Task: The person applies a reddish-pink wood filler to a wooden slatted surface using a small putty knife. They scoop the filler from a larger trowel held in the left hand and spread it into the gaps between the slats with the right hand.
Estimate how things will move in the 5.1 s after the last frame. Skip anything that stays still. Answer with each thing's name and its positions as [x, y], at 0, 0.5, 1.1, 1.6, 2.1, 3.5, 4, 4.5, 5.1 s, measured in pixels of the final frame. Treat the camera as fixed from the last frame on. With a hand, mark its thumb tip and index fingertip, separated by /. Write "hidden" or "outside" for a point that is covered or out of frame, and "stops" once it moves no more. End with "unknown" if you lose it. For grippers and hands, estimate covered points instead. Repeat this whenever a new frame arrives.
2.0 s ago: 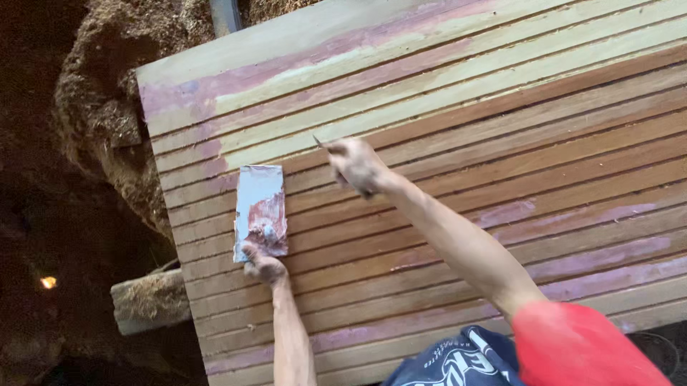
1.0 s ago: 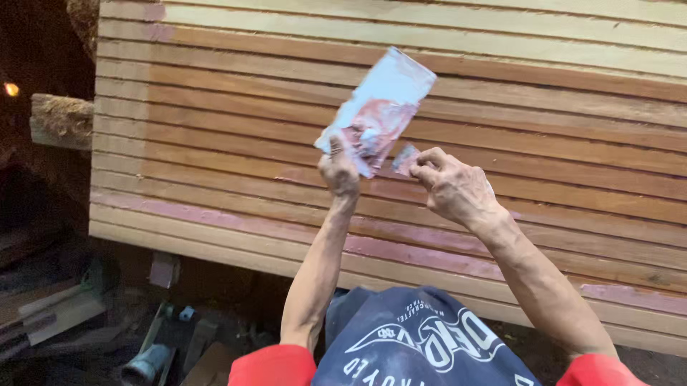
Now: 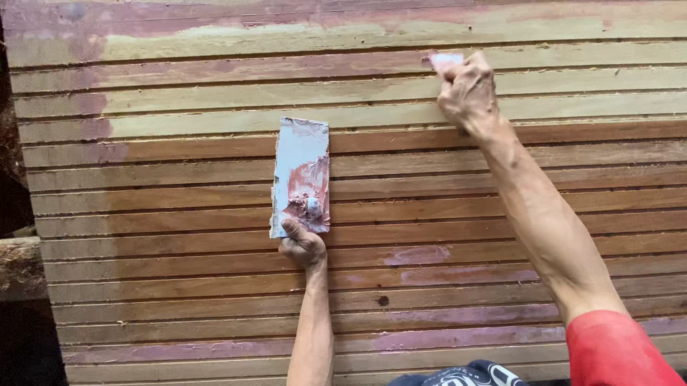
small putty knife: [447, 64] [452, 75] [417, 68] [379, 70] [465, 67] [480, 57] [483, 63] [497, 63] [534, 64]
left hand: [285, 221]/[308, 235] [286, 220]/[308, 234] [288, 223]/[305, 226] [288, 222]/[300, 219] [286, 223]/[302, 226] [288, 221]/[302, 226] [285, 221]/[304, 236] [286, 224]/[302, 233] [283, 224]/[304, 241]
right hand: [457, 79]/[444, 81] [466, 82]/[460, 86] [419, 93]/[414, 94] [410, 68]/[388, 74] [495, 71]/[475, 74] [488, 71]/[475, 67] [492, 82]/[481, 82] [501, 81]/[488, 83] [542, 87]/[534, 71]

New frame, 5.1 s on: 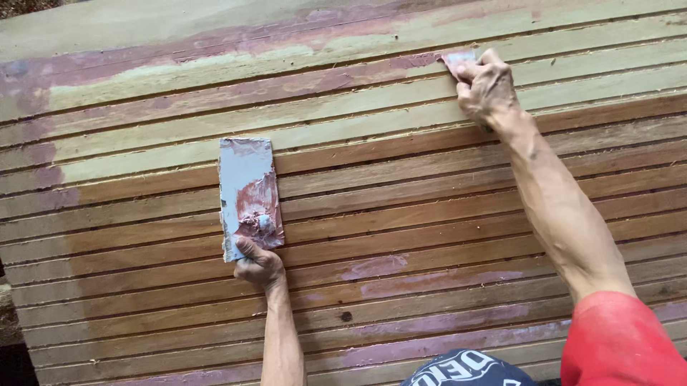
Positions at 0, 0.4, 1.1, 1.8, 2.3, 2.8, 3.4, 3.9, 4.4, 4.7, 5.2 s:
flat rectangular trowel plate with filler: [250, 196] [248, 197] [247, 198] [259, 191] [256, 191] [253, 192] [255, 191] [256, 193] [272, 210] [341, 211] [298, 258]
small putty knife: [459, 63] [486, 54] [412, 69] [333, 120] [314, 111] [334, 104] [297, 118] [323, 108] [371, 184] [369, 261] [363, 301]
left hand: [239, 240]/[265, 255] [238, 241]/[262, 255] [239, 241]/[260, 247] [252, 235]/[272, 239] [250, 237]/[269, 237] [248, 237]/[256, 230] [248, 235]/[258, 229] [249, 238]/[263, 234] [259, 256]/[273, 237] [306, 269]/[329, 245] [278, 315]/[306, 296]
right hand: [470, 84]/[461, 70] [495, 76]/[483, 69] [411, 24]/[405, 20] [340, 134]/[338, 123] [323, 126]/[325, 136] [345, 122]/[342, 129] [301, 139]/[298, 137] [347, 110]/[335, 114] [392, 196]/[381, 188] [386, 278]/[383, 276] [391, 317]/[381, 311]

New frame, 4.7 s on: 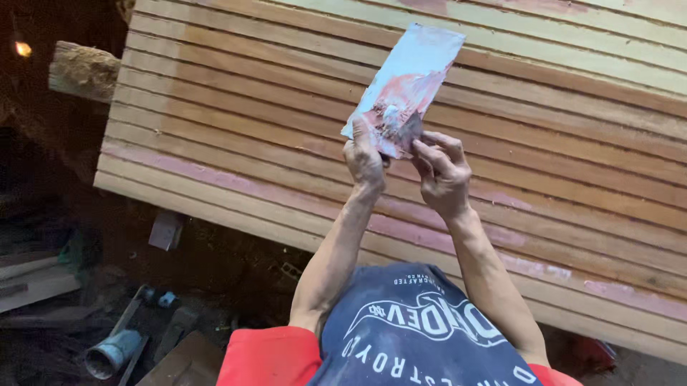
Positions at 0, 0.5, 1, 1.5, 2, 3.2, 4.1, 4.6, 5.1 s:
flat rectangular trowel plate with filler: [406, 89] [353, 106] [272, 76] [256, 67] [254, 74] stops
small putty knife: [411, 131] [389, 160] [324, 134] [408, 26] [410, 19] [405, 15] [366, 5] [345, 2] [405, 12]
left hand: [353, 123]/[379, 121] [316, 141]/[340, 150] [235, 107]/[251, 110] [223, 89]/[240, 114] [217, 92]/[230, 115] [218, 93]/[230, 114] [217, 92]/[229, 103] stops
right hand: [417, 157]/[417, 147] [405, 188]/[401, 173] [337, 155]/[333, 143] [402, 47]/[405, 35] [409, 43]/[403, 35] [406, 35]/[399, 27] [363, 25]/[360, 19] [344, 24]/[339, 18] [421, 25]/[407, 24]

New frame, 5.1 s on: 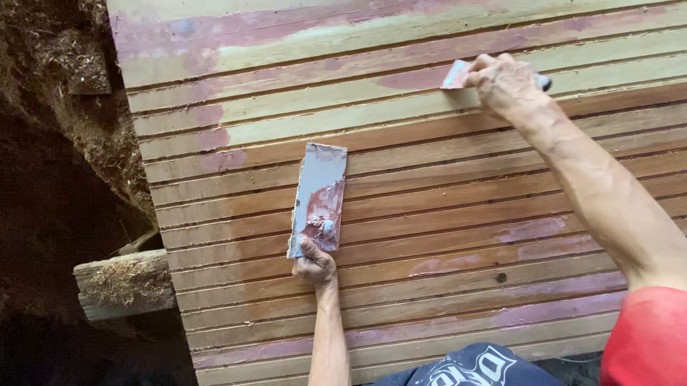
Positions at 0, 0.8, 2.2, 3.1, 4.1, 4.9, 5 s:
flat rectangular trowel plate with filler: [319, 199] [326, 196] [323, 201] [381, 236] [322, 249] [335, 266] [336, 266]
small putty knife: [459, 75] [387, 94] [382, 89] [451, 289] [363, 121] [316, 106] [314, 114]
left hand: [302, 239]/[306, 237] [309, 237]/[312, 233] [309, 243]/[310, 238] [354, 287]/[379, 285] [291, 276]/[302, 264] [303, 287]/[314, 273] [305, 284]/[316, 272]
right hand: [488, 84]/[464, 85] [394, 109]/[387, 105] [406, 85]/[386, 97] [472, 301]/[465, 300] [371, 139]/[363, 126] [322, 124]/[316, 116] [317, 131]/[311, 125]

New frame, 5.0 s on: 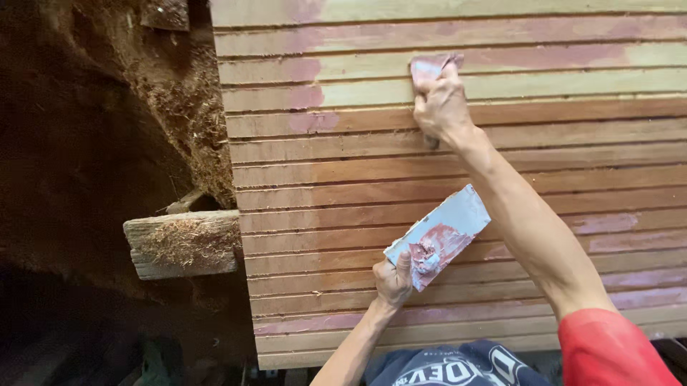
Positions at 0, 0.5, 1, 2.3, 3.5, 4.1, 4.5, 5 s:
flat rectangular trowel plate with filler: [439, 235] [435, 233] [433, 236] [449, 236] [610, 248] [672, 209] outside outside
small putty knife: [426, 73] [448, 53] [539, 71] [495, 89] outside outside outside outside
left hand: [407, 249]/[411, 238] [402, 253]/[406, 244] [400, 255]/[403, 250] [418, 259]/[421, 248] [574, 275]/[573, 269] [638, 235]/[637, 231] outside/[682, 206] outside
right hand: [426, 93]/[418, 85] [482, 59]/[459, 61] [580, 66]/[559, 62] [523, 51]/[513, 41] outside outside outside outside

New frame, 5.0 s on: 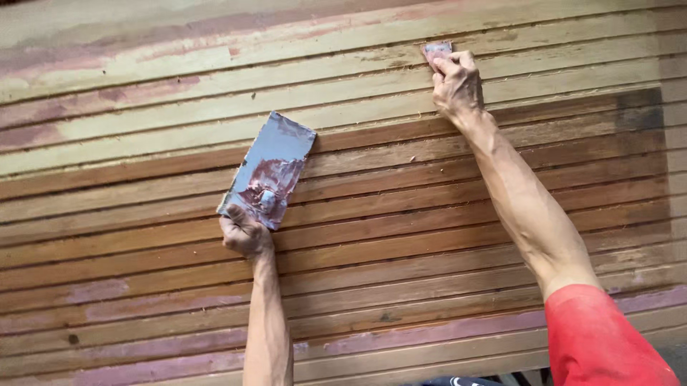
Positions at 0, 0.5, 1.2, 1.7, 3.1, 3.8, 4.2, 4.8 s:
flat rectangular trowel plate with filler: [268, 170] [270, 169] [264, 169] [268, 171] [270, 178] [274, 183] [275, 189] [279, 189]
small putty knife: [438, 55] [438, 53] [458, 45] [409, 66] [481, 57] [399, 76] [381, 83] [384, 76]
left hand: [232, 205]/[241, 204] [234, 205]/[243, 211] [226, 204]/[239, 215] [231, 206]/[240, 212] [236, 212]/[241, 218] [239, 218]/[245, 221] [240, 225]/[251, 232] [243, 227]/[254, 235]
right hand: [441, 70]/[438, 61] [446, 75]/[436, 65] [467, 63]/[456, 54] [410, 75]/[404, 72] [483, 76]/[476, 75] [399, 57]/[400, 66] [391, 101]/[381, 90] [413, 74]/[397, 80]

